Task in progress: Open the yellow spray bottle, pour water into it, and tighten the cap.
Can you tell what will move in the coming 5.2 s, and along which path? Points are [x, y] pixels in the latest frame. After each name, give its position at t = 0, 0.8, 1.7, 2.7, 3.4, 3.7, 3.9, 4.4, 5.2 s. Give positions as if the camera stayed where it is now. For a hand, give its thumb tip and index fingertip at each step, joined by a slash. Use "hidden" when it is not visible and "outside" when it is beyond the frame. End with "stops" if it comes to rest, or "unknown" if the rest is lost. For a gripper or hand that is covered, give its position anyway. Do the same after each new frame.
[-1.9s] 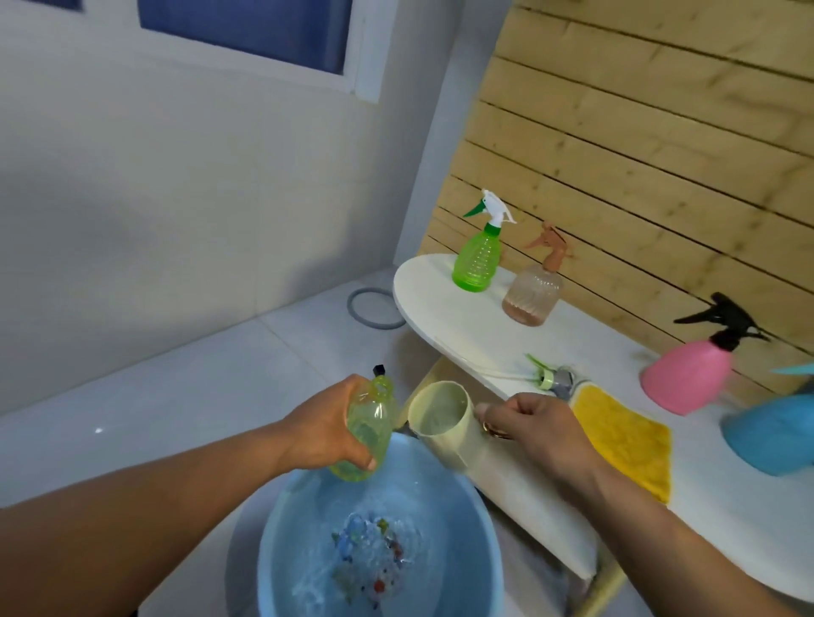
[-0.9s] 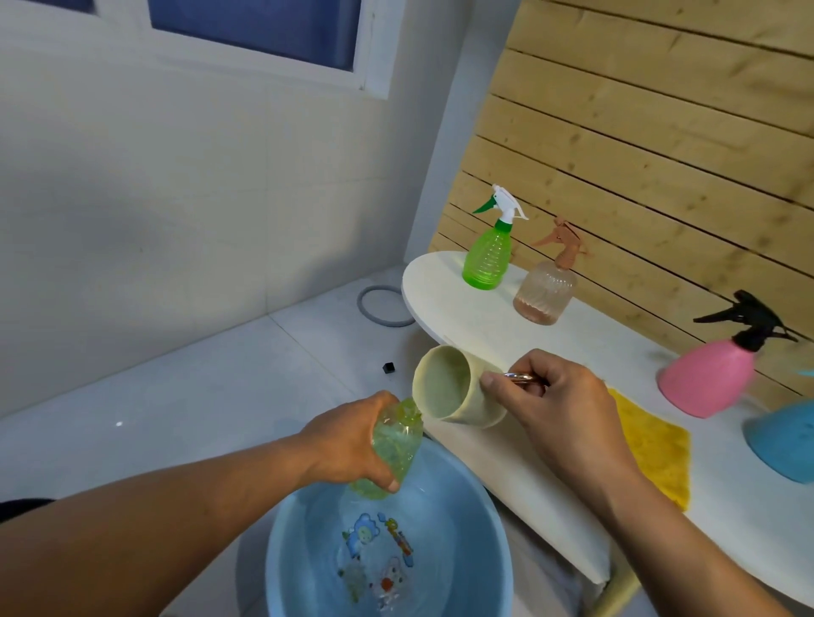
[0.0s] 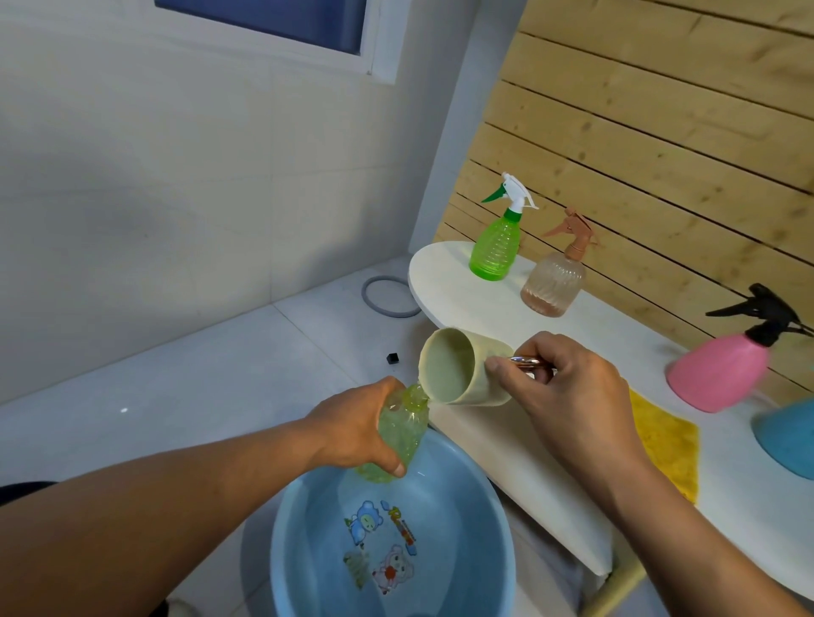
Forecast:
translucent yellow bottle: [401, 433] [401, 433] [404, 433] [397, 412] [392, 409] [384, 407] [372, 407] [381, 414] [395, 419]
cream mug with gold ring handle: [463, 368] [473, 360] [471, 345] [423, 493] [397, 498] [417, 467] [436, 446] [446, 377] [457, 365]
left hand: [405, 473]/[409, 401] [407, 475]/[410, 403] [414, 473]/[413, 399] [408, 442]/[403, 382] [400, 437]/[403, 378] [396, 437]/[393, 379] [387, 432]/[378, 376] [399, 448]/[388, 385] [413, 451]/[401, 389]
right hand: [497, 356]/[523, 381] [498, 356]/[526, 375] [489, 365]/[513, 384] [441, 485]/[442, 504] [419, 491]/[426, 511] [440, 459]/[454, 476] [462, 430]/[482, 452] [484, 357]/[504, 381] [490, 354]/[516, 377]

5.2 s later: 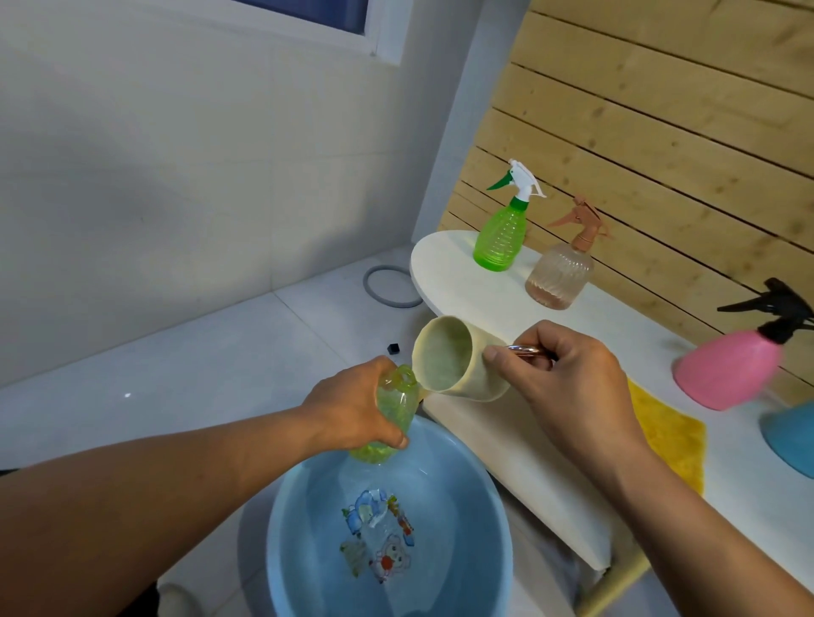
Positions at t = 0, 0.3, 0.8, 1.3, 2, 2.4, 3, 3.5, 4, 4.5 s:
translucent yellow bottle: [393, 411] [396, 413] [398, 414] [400, 415] [404, 416] [396, 416] [398, 407] [396, 403] [380, 395] [376, 399]
cream mug with gold ring handle: [458, 357] [459, 357] [462, 351] [466, 345] [466, 334] [461, 364] [426, 480] [409, 494] [398, 478] [456, 404]
left hand: [411, 444]/[400, 380] [410, 447]/[402, 381] [412, 448]/[405, 379] [415, 449]/[407, 380] [422, 450]/[414, 384] [412, 448]/[406, 386] [415, 433]/[410, 379] [410, 426]/[405, 374] [394, 419]/[392, 364] [389, 422]/[387, 366]
right hand: [493, 347]/[519, 371] [493, 346]/[520, 370] [492, 344]/[519, 363] [491, 347]/[516, 362] [483, 356]/[508, 371] [489, 356]/[515, 379] [445, 471]/[444, 483] [411, 499]/[411, 504] [418, 464]/[432, 481] [487, 382]/[513, 404]

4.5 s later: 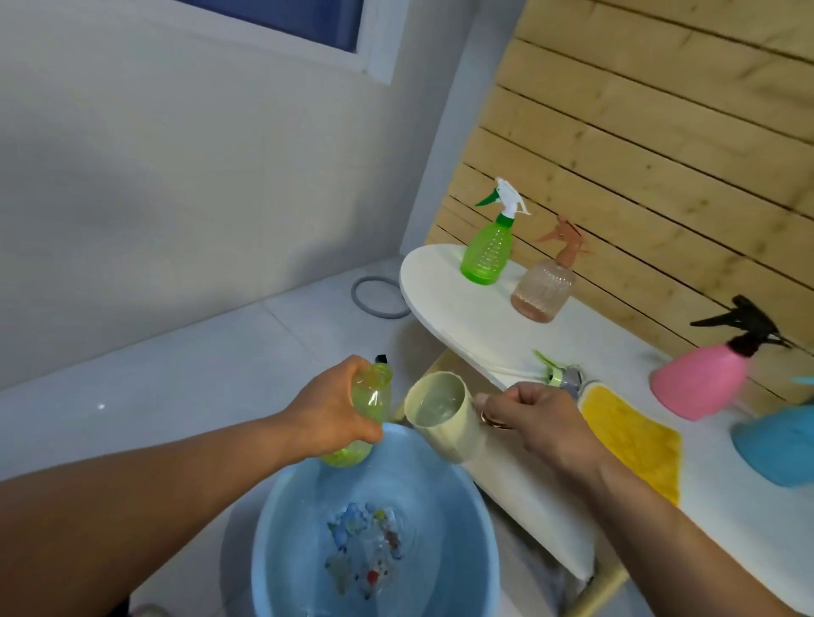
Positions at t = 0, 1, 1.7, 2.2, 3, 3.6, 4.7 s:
translucent yellow bottle: [366, 411] [388, 423] [393, 422] [394, 424] [385, 423] [388, 415] [358, 409]
cream mug with gold ring handle: [445, 416] [453, 366] [460, 355] [465, 344] [453, 369] [412, 503] [410, 455]
left hand: [379, 434]/[377, 378] [402, 449]/[402, 390] [407, 452]/[406, 389] [409, 453]/[407, 391] [404, 447]/[398, 386] [405, 439]/[400, 385] [379, 428]/[368, 371]
right hand: [475, 394]/[500, 415] [486, 350]/[510, 374] [486, 346]/[511, 362] [479, 353]/[501, 362] [482, 357]/[506, 382] [431, 492]/[428, 506] [435, 441]/[455, 462]

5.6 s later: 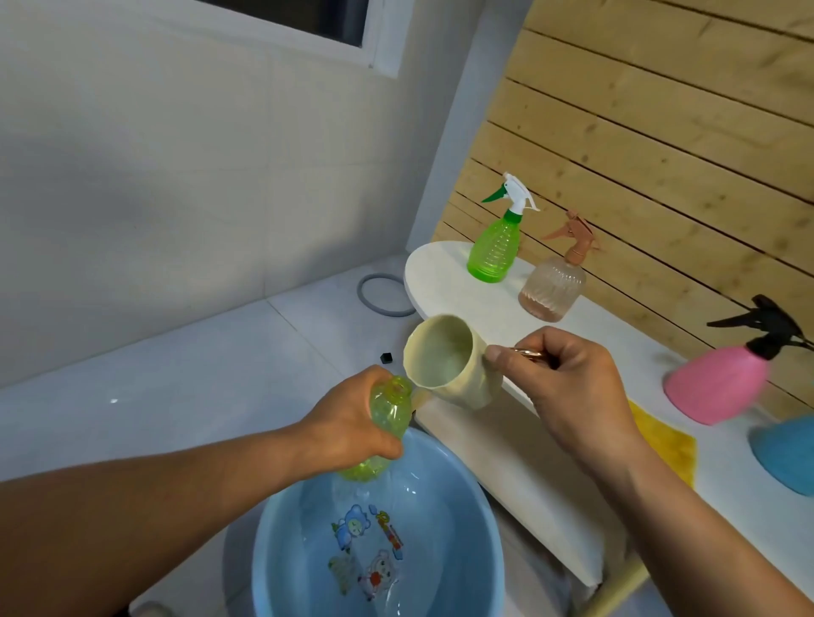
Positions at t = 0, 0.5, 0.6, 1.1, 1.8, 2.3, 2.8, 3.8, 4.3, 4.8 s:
translucent yellow bottle: [387, 424] [391, 423] [390, 424] [391, 421] [394, 423] [402, 427] [412, 427] [419, 411] [412, 392] [415, 393]
cream mug with gold ring handle: [452, 361] [450, 361] [450, 360] [451, 352] [453, 351] [482, 359] [514, 353] [470, 262] [440, 272] [441, 272]
left hand: [401, 447]/[398, 386] [404, 448]/[403, 385] [404, 448]/[402, 384] [405, 450]/[404, 384] [410, 451]/[408, 385] [420, 456]/[418, 394] [431, 456]/[426, 396] [437, 434]/[432, 380] [434, 412]/[423, 357] [435, 412]/[425, 359]
right hand: [493, 345]/[515, 371] [490, 350]/[515, 371] [490, 349]/[514, 369] [493, 342]/[516, 363] [486, 345]/[508, 359] [517, 342]/[542, 362] [526, 377]/[545, 398] [514, 272]/[513, 288] [478, 282]/[476, 295] [480, 282]/[478, 295]

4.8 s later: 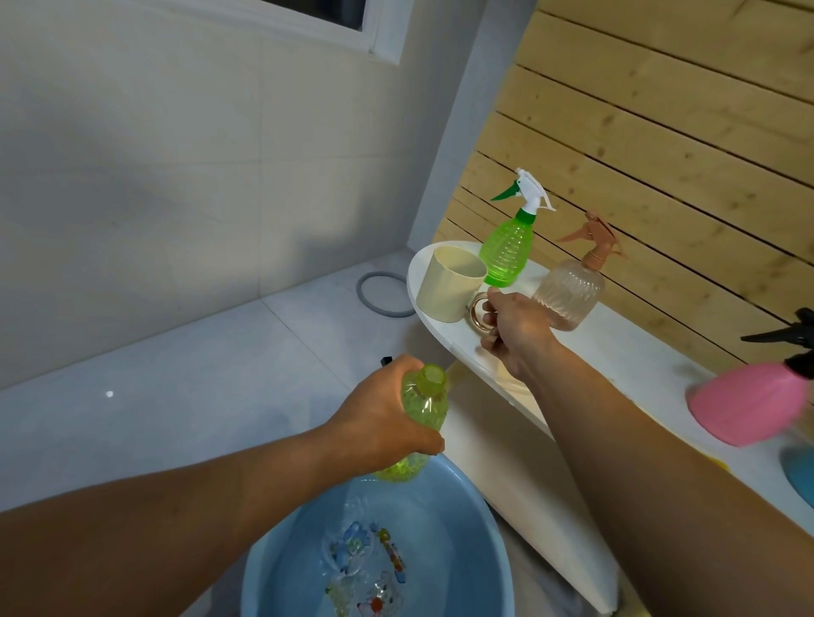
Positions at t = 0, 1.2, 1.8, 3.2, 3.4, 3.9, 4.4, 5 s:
translucent yellow bottle: [421, 419] [437, 430] [425, 434] [435, 441] [439, 450] [437, 461] [442, 458] [474, 419]
grey and pale green spray head with tube: hidden [580, 400] [566, 390] [487, 332] [469, 375] [468, 397] [467, 380] [515, 313]
left hand: [444, 442]/[432, 380] [462, 457]/[449, 390] [448, 459]/[439, 395] [461, 469]/[451, 402] [467, 475]/[465, 404] [457, 484]/[452, 432] [462, 485]/[465, 423] [514, 435]/[505, 365]
right hand: [491, 290]/[489, 304] [563, 377]/[582, 408] [545, 377]/[568, 384] [468, 350]/[485, 342] [465, 399]/[476, 380] [470, 418]/[472, 400] [457, 421]/[481, 396] [496, 363]/[501, 340]

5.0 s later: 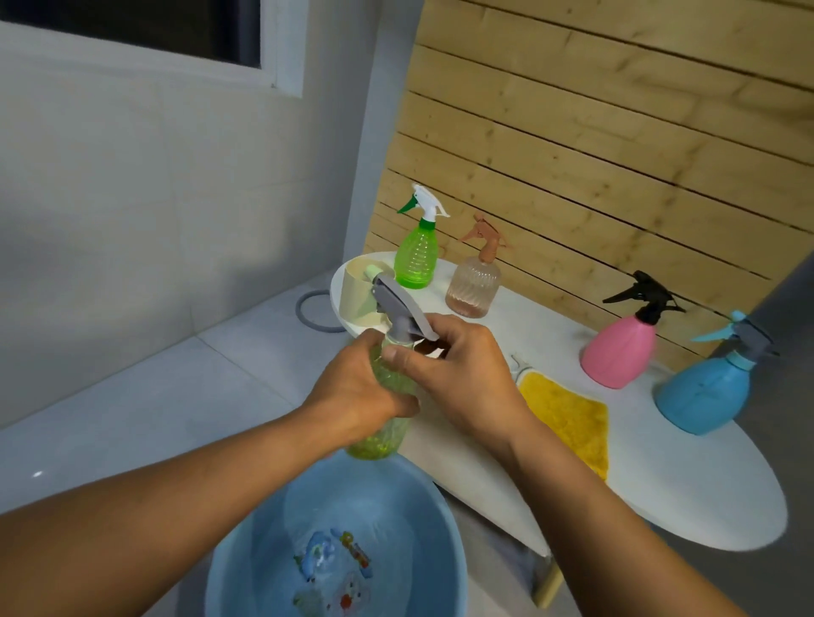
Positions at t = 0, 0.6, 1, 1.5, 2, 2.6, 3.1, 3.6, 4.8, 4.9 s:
translucent yellow bottle: [387, 401] [478, 338] [483, 337] [486, 338] [487, 339] [485, 338] [509, 302] [557, 297] [559, 306] [559, 305]
grey and pale green spray head with tube: [398, 307] [499, 250] [502, 259] [507, 259] [509, 259] [504, 261] [528, 228] [575, 227] [577, 242] [577, 242]
left hand: [419, 407]/[408, 352] [510, 335]/[490, 297] [505, 346]/[482, 288] [523, 344]/[484, 284] [516, 344]/[475, 292] [508, 342]/[474, 296] [533, 324]/[499, 279] [534, 332]/[551, 311] [550, 344]/[561, 315] [561, 337]/[556, 316]
right hand: [387, 349]/[392, 330] [491, 287]/[499, 266] [499, 296]/[506, 275] [501, 292]/[509, 271] [497, 290]/[510, 273] [496, 287]/[510, 276] [526, 243]/[534, 244] [578, 234]/[584, 236] [580, 251]/[587, 251] [580, 252]/[587, 251]

